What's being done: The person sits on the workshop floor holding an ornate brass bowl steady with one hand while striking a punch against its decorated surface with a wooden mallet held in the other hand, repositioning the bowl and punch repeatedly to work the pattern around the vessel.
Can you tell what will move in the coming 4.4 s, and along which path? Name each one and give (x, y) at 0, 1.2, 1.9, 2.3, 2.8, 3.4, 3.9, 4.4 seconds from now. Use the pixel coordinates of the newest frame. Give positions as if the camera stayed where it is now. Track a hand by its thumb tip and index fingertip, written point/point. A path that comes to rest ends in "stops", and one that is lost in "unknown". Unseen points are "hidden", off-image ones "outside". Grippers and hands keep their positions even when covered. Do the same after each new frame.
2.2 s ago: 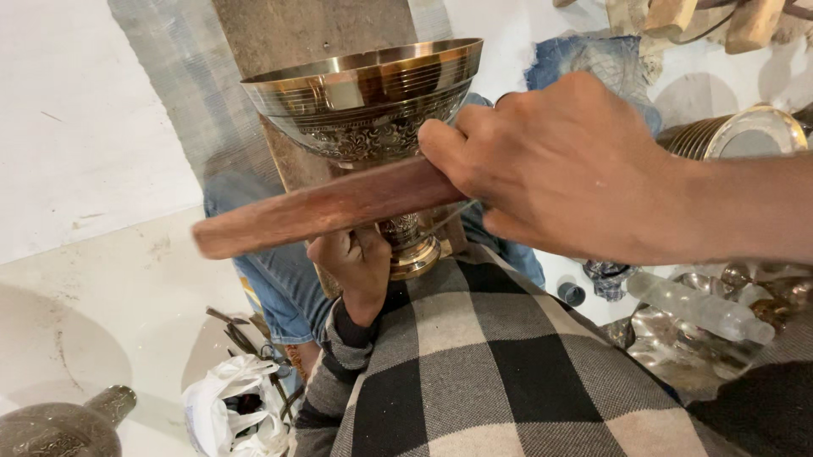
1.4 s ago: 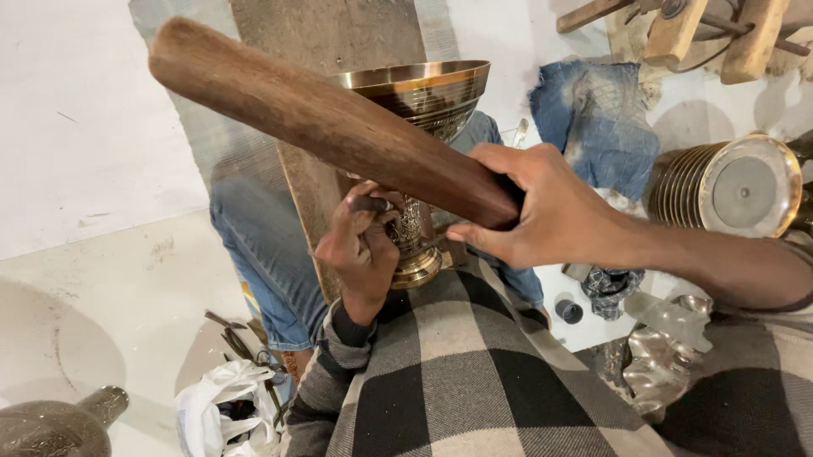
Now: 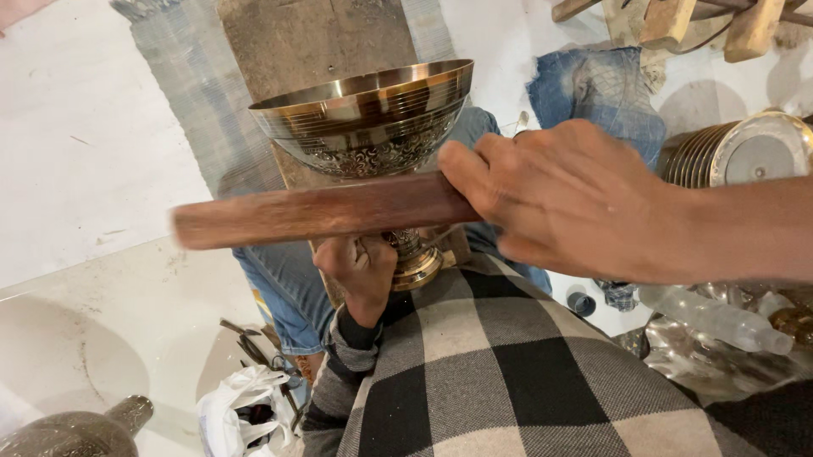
wooden mallet stick: (343, 209) (330, 160) (380, 55) (445, 29) (480, 21) outside (533, 9) outside
small metal punch: (360, 246) (379, 211) (404, 140) (461, 99) (494, 77) (527, 59) (530, 54) (534, 46)
left hand: (364, 230)/(366, 218) (385, 196)/(388, 185) (413, 145)/(416, 126) (438, 121)/(447, 77) (478, 97)/(486, 63) (503, 93)/(519, 45) (510, 81)/(526, 29) (509, 73)/(530, 20)
right hand: (516, 212)/(493, 175) (530, 159)/(492, 108) (506, 140)/(498, 100) (536, 106)/(531, 61) (612, 50)/(611, 11) (635, 34)/outside (643, 33)/outside (644, 19)/outside

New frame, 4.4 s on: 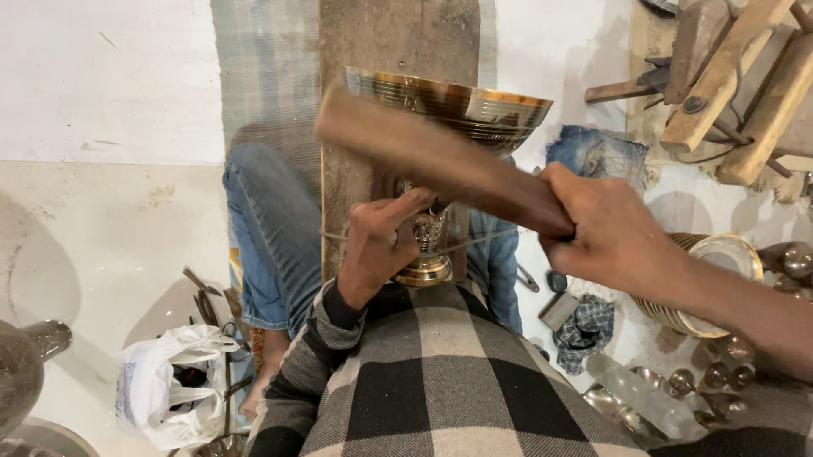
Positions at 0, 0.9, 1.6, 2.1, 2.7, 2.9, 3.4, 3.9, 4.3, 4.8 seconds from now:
wooden mallet stick: (445, 165) (456, 85) (352, 119) (352, 29) (376, 72) (392, 82) (409, 138) (424, 166) (442, 153) (461, 99)
small metal punch: (437, 206) (432, 179) (352, 163) (347, 148) (390, 154) (400, 163) (410, 182) (417, 199) (430, 194) (433, 171)
left hand: (407, 221)/(434, 181) (396, 204)/(417, 166) (334, 178)/(344, 134) (326, 155)/(333, 128) (369, 163)/(377, 140) (377, 176)/(387, 150) (391, 195)/(404, 165) (391, 213)/(415, 171) (401, 202)/(425, 171) (401, 203)/(422, 155)
right hand: (545, 231)/(555, 195) (533, 205)/(539, 172) (470, 194)/(468, 152) (445, 173)/(449, 132) (512, 184)/(503, 146) (520, 189)/(514, 154) (522, 211)/(526, 167) (537, 223)/(543, 186) (553, 229)/(557, 193) (552, 196)/(555, 151)

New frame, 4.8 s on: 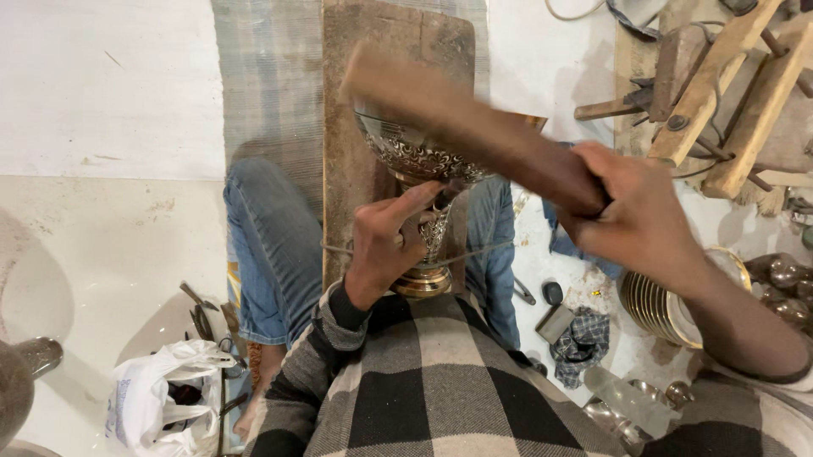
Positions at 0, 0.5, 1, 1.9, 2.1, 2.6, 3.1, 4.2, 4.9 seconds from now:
wooden mallet stick: (476, 131) (438, 141) (427, 159) (418, 185) (416, 187) (423, 196) (423, 200) (426, 186) (417, 208)
small metal punch: (447, 194) (408, 182) (412, 203) (411, 216) (411, 219) (413, 225) (413, 229) (413, 220) (408, 235)
left hand: (415, 223)/(438, 180) (402, 208)/(410, 168) (397, 206)/(406, 184) (405, 212)/(408, 205) (405, 216)/(409, 208) (404, 221)/(413, 216) (404, 222)/(414, 212) (405, 225)/(413, 206) (400, 231)/(404, 221)
right hand: (560, 219)/(562, 179) (518, 225)/(525, 193) (494, 253)/(492, 213) (541, 248)/(531, 208) (545, 250)/(529, 199) (542, 255)/(533, 224) (536, 260)/(532, 226) (546, 252)/(546, 211) (529, 261)/(508, 207)

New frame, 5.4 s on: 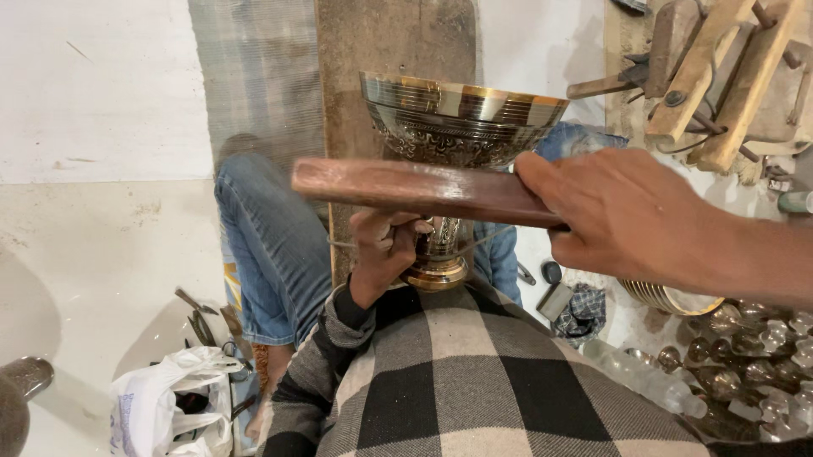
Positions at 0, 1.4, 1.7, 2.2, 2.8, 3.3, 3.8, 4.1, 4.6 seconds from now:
wooden mallet stick: (432, 192) (421, 181) (428, 184) (443, 177) (423, 176) (415, 156) (401, 180) (420, 196) (419, 207)
small metal punch: (423, 221) (427, 223) (431, 221) (437, 210) (413, 209) (415, 217) (418, 222) (423, 226) (428, 235)
left hand: (419, 208)/(425, 195) (414, 214)/(426, 211) (413, 215)/(430, 207) (422, 207)/(440, 195) (412, 211)/(415, 189) (411, 222)/(420, 200) (410, 222)/(423, 205) (413, 220)/(427, 211) (418, 228)/(430, 215)
right hand: (561, 230)/(544, 188) (554, 234)/(547, 200) (553, 239)/(541, 197) (564, 230)/(559, 192) (543, 237)/(523, 191) (528, 238)/(505, 190) (541, 233)/(526, 194) (552, 237)/(543, 203) (553, 236)/(540, 202)

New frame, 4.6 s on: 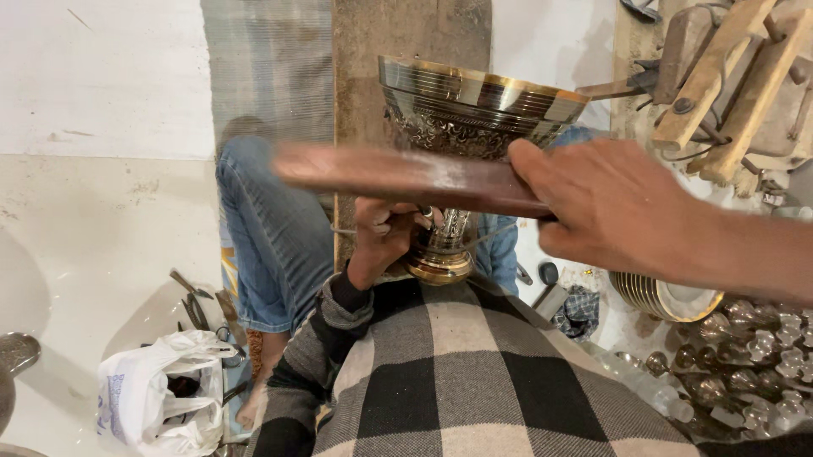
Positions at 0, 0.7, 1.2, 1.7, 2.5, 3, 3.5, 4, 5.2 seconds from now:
wooden mallet stick: (417, 179) (425, 170) (452, 127) (462, 180) (686, 97) (633, 155) (510, 254) (511, 246) (551, 284)
ornate brass pedestal bowl: (473, 133) (473, 133) (473, 133) (473, 133) (509, 198) (522, 209) (466, 266) stops
small metal punch: (424, 212) (430, 210) (448, 201) (448, 211) (278, 220) (345, 211) (467, 229) (473, 243) (445, 271)
left hand: (415, 205)/(428, 190) (420, 206)/(431, 190) (430, 207)/(449, 188) (436, 215)/(449, 206) (300, 200)/(269, 184) (365, 225)/(350, 194) (429, 241)/(473, 206) (441, 250)/(475, 233) (414, 264)/(455, 253)
right hand: (554, 214)/(543, 177) (561, 214)/(546, 171) (566, 231)/(560, 189) (579, 233)/(577, 197) (562, 158)/(604, 132) (538, 191)/(560, 176) (489, 282)/(499, 283) (524, 281)/(538, 267) (562, 309)/(578, 292)

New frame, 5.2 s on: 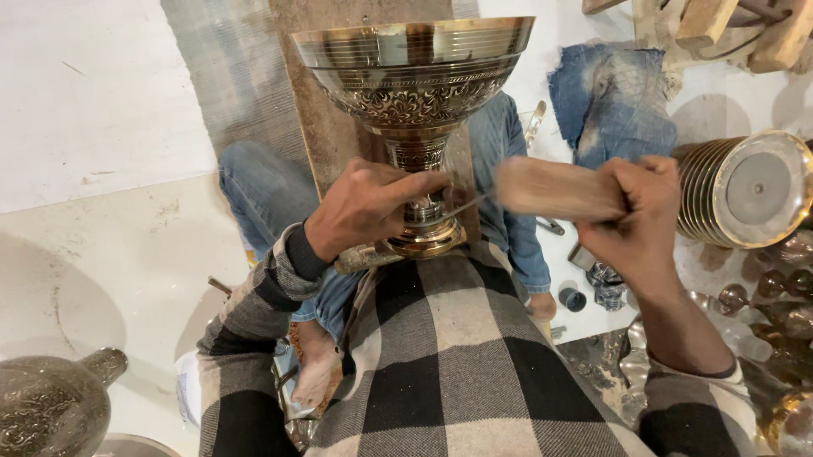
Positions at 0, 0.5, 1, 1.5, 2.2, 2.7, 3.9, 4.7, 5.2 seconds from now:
wooden mallet stick: (565, 190) (534, 209) (531, 218) (537, 192) (514, 190) (547, 183) (507, 235) (501, 243) (532, 282)
small metal punch: (440, 196) (443, 200) (439, 210) (439, 198) (425, 206) (427, 198) (423, 219) (423, 236) (421, 247)
left hand: (409, 196)/(444, 173) (397, 197)/(443, 179) (400, 201)/(445, 185) (382, 205)/(428, 178) (375, 207)/(421, 187) (376, 208)/(416, 180) (375, 222)/(416, 197) (368, 212)/(418, 216) (377, 221)/(432, 222)
right hand: (583, 216)/(598, 192) (559, 233)/(577, 215) (559, 243)/(571, 232) (541, 228)/(557, 217) (547, 229)/(560, 222) (499, 225)/(518, 221) (526, 252)/(540, 249) (514, 263)/(524, 262) (499, 266)/(512, 266)

